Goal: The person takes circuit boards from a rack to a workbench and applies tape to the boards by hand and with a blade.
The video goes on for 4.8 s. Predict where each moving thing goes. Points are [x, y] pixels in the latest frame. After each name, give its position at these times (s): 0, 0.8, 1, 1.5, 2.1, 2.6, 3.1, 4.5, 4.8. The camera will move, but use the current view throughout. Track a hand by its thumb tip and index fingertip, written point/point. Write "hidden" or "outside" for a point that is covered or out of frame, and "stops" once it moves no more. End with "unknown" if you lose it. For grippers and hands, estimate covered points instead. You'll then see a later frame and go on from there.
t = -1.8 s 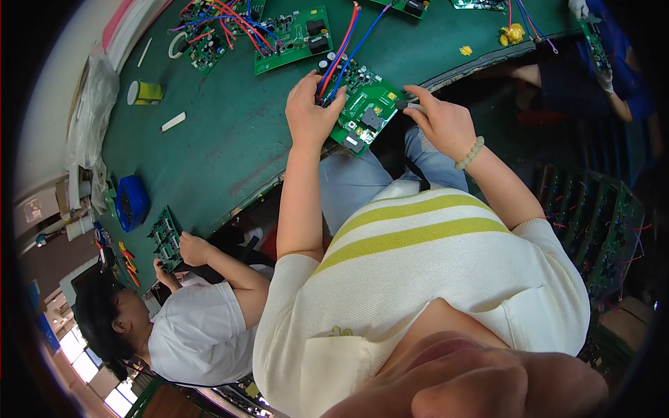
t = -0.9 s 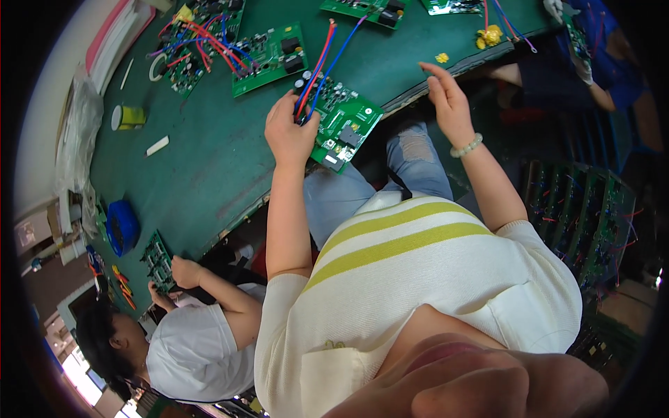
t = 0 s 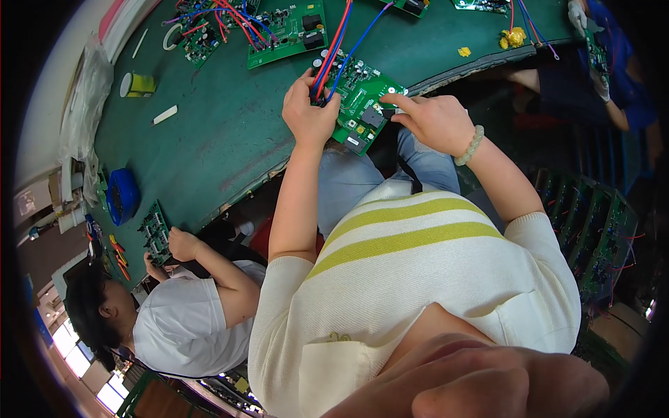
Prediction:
green circuit board with red and blue wires: [358, 101] [359, 88] [361, 87] [361, 86] [364, 86] [363, 85] [361, 85] [379, 96] [381, 100]
small blade with pale wrapped handle: hidden hidden hidden [401, 102] [403, 100] [400, 104] [400, 103] [477, 39] [477, 45]
left hand: [333, 92]/[320, 85] [345, 83]/[322, 78] [351, 88]/[325, 78] [353, 89]/[330, 80] [356, 90]/[334, 78] [357, 88]/[335, 78] [354, 90]/[334, 77] [360, 139]/[354, 73] [348, 137]/[370, 102]
right hand: [398, 119]/[390, 100] [465, 69]/[463, 54] [431, 100]/[432, 79] [406, 111]/[418, 108] [409, 105]/[424, 106] [408, 103]/[421, 108] [404, 105]/[419, 107] [459, 41]/[481, 55] [464, 47]/[478, 62]

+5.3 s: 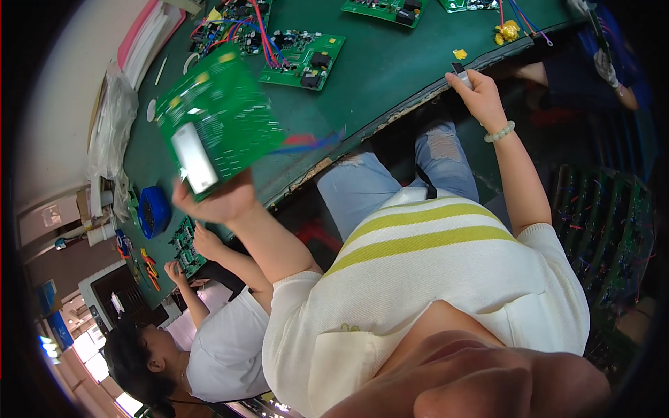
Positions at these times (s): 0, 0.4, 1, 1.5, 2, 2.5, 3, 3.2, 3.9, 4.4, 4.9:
green circuit board with red and blue wires: [217, 120] [266, 135] [340, 124] [338, 125] [338, 126] [338, 127] [343, 129] stops
small blade with pale wrapped handle: [462, 74] [446, 86] [398, 122] [395, 133] [384, 118] [385, 120] [390, 103] [376, 99] [381, 93] [375, 102] [380, 93]
left hand: [176, 185]/[190, 131] [213, 153]/[233, 130] [316, 120]/[308, 98] [314, 122]/[307, 95] [316, 126]/[309, 96] [317, 126]/[310, 96] [320, 128]/[313, 96] stops
right hand: [449, 77]/[464, 92] [434, 89]/[449, 100] [404, 128]/[397, 116] [401, 140]/[391, 124] [394, 121]/[381, 107] [392, 125]/[379, 110] [394, 108]/[383, 95] [383, 104]/[371, 91] [383, 93]/[371, 85] [379, 106]/[367, 94] [383, 94]/[371, 85]

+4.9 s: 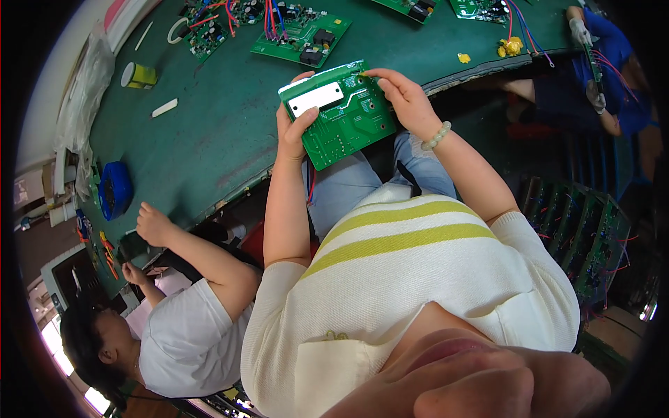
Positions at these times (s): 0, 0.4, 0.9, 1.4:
small blade with pale wrapped handle: [378, 83] [477, 62] [424, 113] [422, 113]
right hand: [381, 84]/[370, 73] [474, 69]/[473, 55] [423, 121]/[436, 77] [426, 119]/[437, 75]

